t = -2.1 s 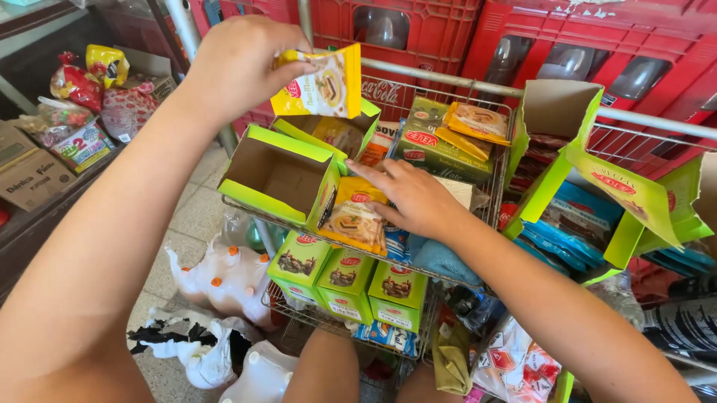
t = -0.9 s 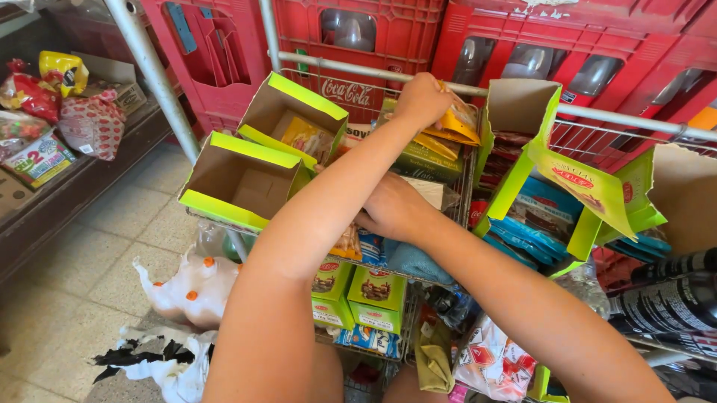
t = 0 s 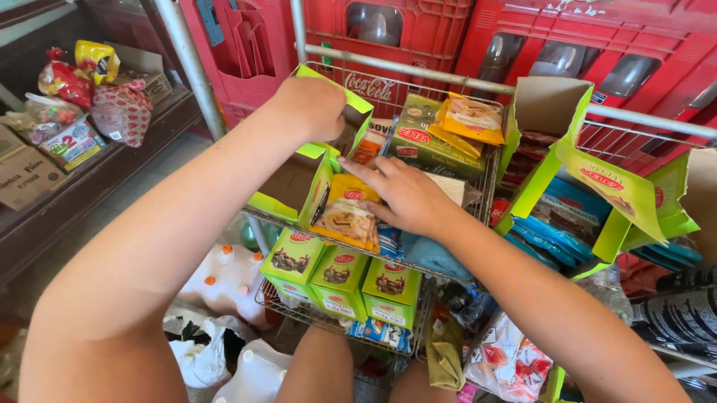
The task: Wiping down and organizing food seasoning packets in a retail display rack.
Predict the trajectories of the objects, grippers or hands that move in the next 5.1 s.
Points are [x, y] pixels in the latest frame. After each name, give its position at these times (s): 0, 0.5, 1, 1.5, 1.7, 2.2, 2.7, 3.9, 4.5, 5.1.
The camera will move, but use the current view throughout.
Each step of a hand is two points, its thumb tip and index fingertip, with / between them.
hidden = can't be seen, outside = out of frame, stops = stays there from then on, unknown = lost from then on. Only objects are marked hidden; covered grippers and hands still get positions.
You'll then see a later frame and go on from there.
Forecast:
yellow seasoning packet: [330, 130] [330, 130] [330, 130] [330, 138] [328, 139] [314, 128] [289, 111] [394, 155] hidden [190, 298]
blue cleaning cloth: [435, 256] [435, 256] [435, 256] [435, 256] [435, 256] [435, 256] [435, 256] [435, 256] [435, 256] [415, 244]
left hand: [339, 120]/[328, 116] [327, 141]/[331, 124] [321, 141]/[335, 113] [326, 135]/[335, 115] [334, 139]/[335, 118] [327, 124]/[324, 112] [308, 94]/[313, 78] [370, 143]/[381, 145] [320, 138]/[351, 139] [330, 155]/[364, 173]
right hand: [362, 204]/[346, 163] [360, 202]/[343, 160] [359, 202]/[342, 162] [360, 202]/[343, 162] [360, 202]/[344, 165] [356, 202]/[344, 156] [358, 204]/[348, 152] [413, 140]/[399, 171] [373, 169]/[395, 184] [411, 262]/[422, 237]

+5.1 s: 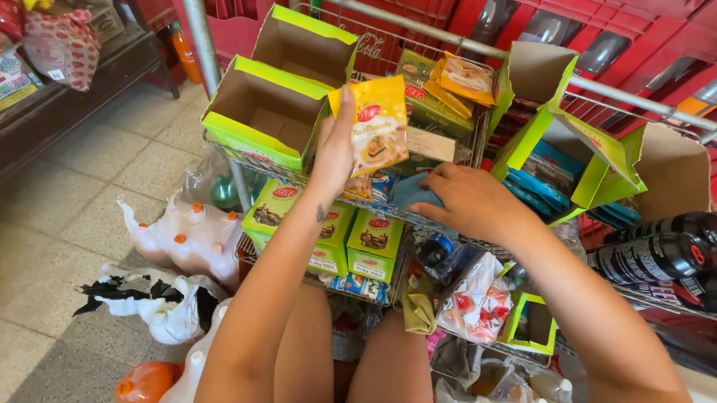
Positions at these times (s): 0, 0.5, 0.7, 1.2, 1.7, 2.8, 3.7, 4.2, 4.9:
yellow seasoning packet: [373, 125] [375, 127] [369, 149] [406, 100] [392, 131] [389, 130] [381, 122] [384, 117] [406, 91]
blue cleaning cloth: [416, 193] [450, 108] [402, 99] [381, 126] [415, 72] [406, 80] [407, 88] [439, 141] [450, 109]
left hand: [355, 89]/[379, 116] [347, 102]/[382, 117] [350, 110]/[380, 111] [362, 106]/[393, 99] [364, 92]/[399, 93] [358, 96]/[394, 92] [342, 98]/[379, 91] [333, 103]/[345, 94] [411, 99]/[401, 95]
right hand: [416, 206]/[424, 185] [458, 109]/[459, 92] [405, 144]/[408, 121] [382, 165]/[366, 123] [429, 97]/[423, 62] [428, 106]/[413, 71] [427, 119]/[408, 79] [413, 128]/[426, 119] [408, 138]/[406, 126]

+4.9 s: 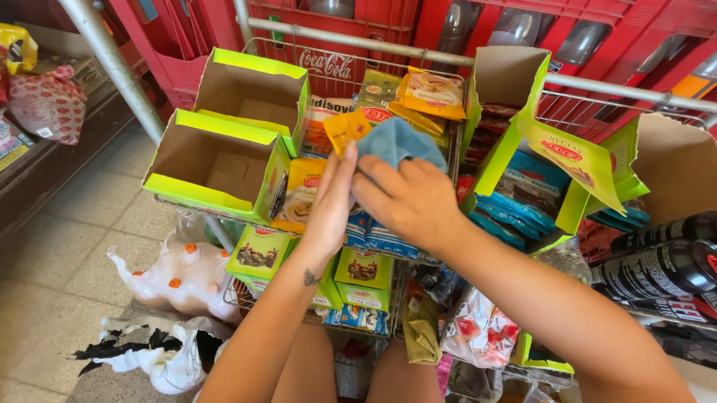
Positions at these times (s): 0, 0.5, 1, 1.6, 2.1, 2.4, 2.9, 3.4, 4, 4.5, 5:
yellow seasoning packet: [348, 134] [327, 153] [364, 151] [374, 137] [348, 162] [337, 177] [340, 171] [318, 151] [329, 149] [346, 163] [396, 232]
blue cleaning cloth: [399, 148] [372, 147] [407, 178] [338, 155] [395, 140] [360, 138] [365, 129] [386, 192] [388, 179] [423, 163] [421, 174]
left hand: [348, 147]/[350, 133] [304, 139]/[318, 127] [309, 163]/[331, 148] [318, 161]/[346, 153] [312, 146]/[325, 137] [313, 145]/[334, 135] [312, 147]/[332, 136] [269, 153]/[276, 133] [333, 155]/[333, 135] [324, 149]/[351, 168] [389, 206]/[391, 206]
right hand: [357, 184]/[353, 173] [350, 196]/[354, 145] [394, 206]/[438, 197] [331, 199]/[310, 156] [393, 128]/[398, 85] [353, 176]/[340, 137] [369, 166]/[342, 136] [365, 148]/[374, 149] [356, 198]/[362, 185] [455, 112]/[437, 116] [452, 116]/[434, 119]

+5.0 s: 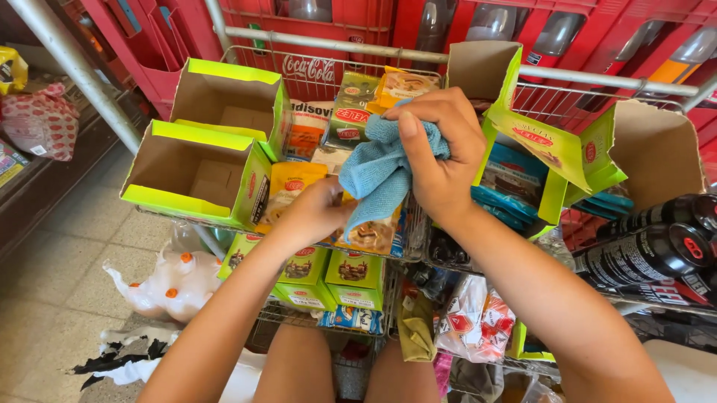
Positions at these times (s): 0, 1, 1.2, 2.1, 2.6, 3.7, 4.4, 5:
blue cleaning cloth: [382, 170] [377, 177] [377, 179] [375, 186] [364, 201] [358, 200] [345, 158] [371, 117]
left hand: [367, 205]/[369, 205] [368, 197]/[355, 199] [366, 207]/[355, 204] [357, 206]/[348, 211] [356, 194]/[354, 204] [338, 188]/[333, 160] [331, 170]/[331, 137] [359, 172]/[304, 108]
right hand: [406, 112]/[391, 116] [384, 126]/[372, 126] [383, 128]/[371, 128] [381, 136]/[367, 138] [356, 155]/[358, 159] [353, 148]/[353, 154] [328, 167]/[344, 108] [391, 114]/[390, 71]

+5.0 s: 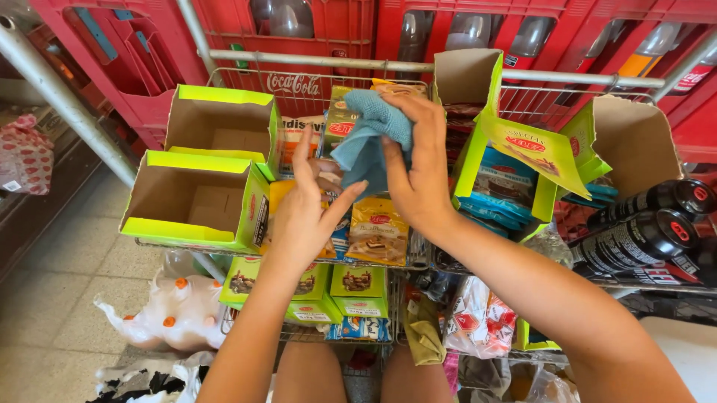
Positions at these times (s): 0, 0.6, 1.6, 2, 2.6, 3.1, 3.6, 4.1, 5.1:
yellow seasoning packet: [394, 87] [394, 87] [394, 87] [394, 87] [407, 108] [347, 82] [307, 117] [314, 139] [283, 185]
blue cleaning cloth: [372, 137] [366, 151] [359, 170] [358, 207] [355, 205] [369, 190] [376, 207] [377, 216] [375, 201]
left hand: [363, 189]/[303, 131] [361, 212]/[360, 202] [347, 194]/[344, 182] [355, 112]/[361, 103] [395, 129]/[394, 122] [325, 42]/[334, 54] [328, 51]/[332, 94] [345, 55]/[380, 96] [254, 193]/[282, 174]
right hand: [391, 132]/[389, 93] [381, 155]/[370, 126] [368, 170]/[358, 139] [351, 197]/[349, 170] [349, 202]/[344, 169] [365, 173]/[364, 148] [350, 147]/[356, 143] [355, 164]/[349, 174] [365, 154]/[366, 146]

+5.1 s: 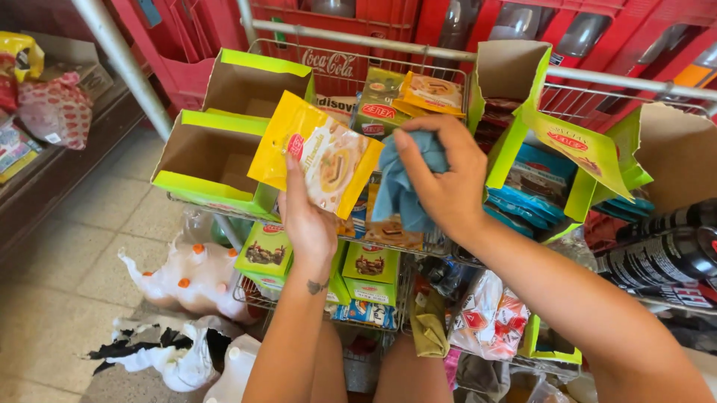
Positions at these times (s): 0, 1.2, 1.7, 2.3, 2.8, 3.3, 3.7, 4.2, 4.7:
yellow seasoning packet: [316, 154] [340, 195] [334, 164] [345, 189] [346, 189] [344, 177] [346, 193] [354, 181] [349, 181]
blue cleaning cloth: [406, 179] [359, 156] [358, 193] [370, 148] [371, 157] [351, 226] [385, 160] [353, 195] [353, 243]
left hand: [286, 159]/[314, 145] [301, 164]/[346, 146] [303, 175]/[337, 169] [306, 162]/[348, 147] [304, 161]/[345, 148] [297, 150]/[338, 131] [309, 163]/[354, 150] [316, 152]/[374, 158] [311, 150]/[337, 131]
right hand: [402, 130]/[403, 122] [365, 174]/[360, 145] [365, 209]/[365, 196] [375, 165]/[379, 146] [379, 169]/[375, 146] [353, 250]/[353, 232] [384, 170]/[393, 150] [355, 216]/[348, 194] [355, 271]/[353, 252]

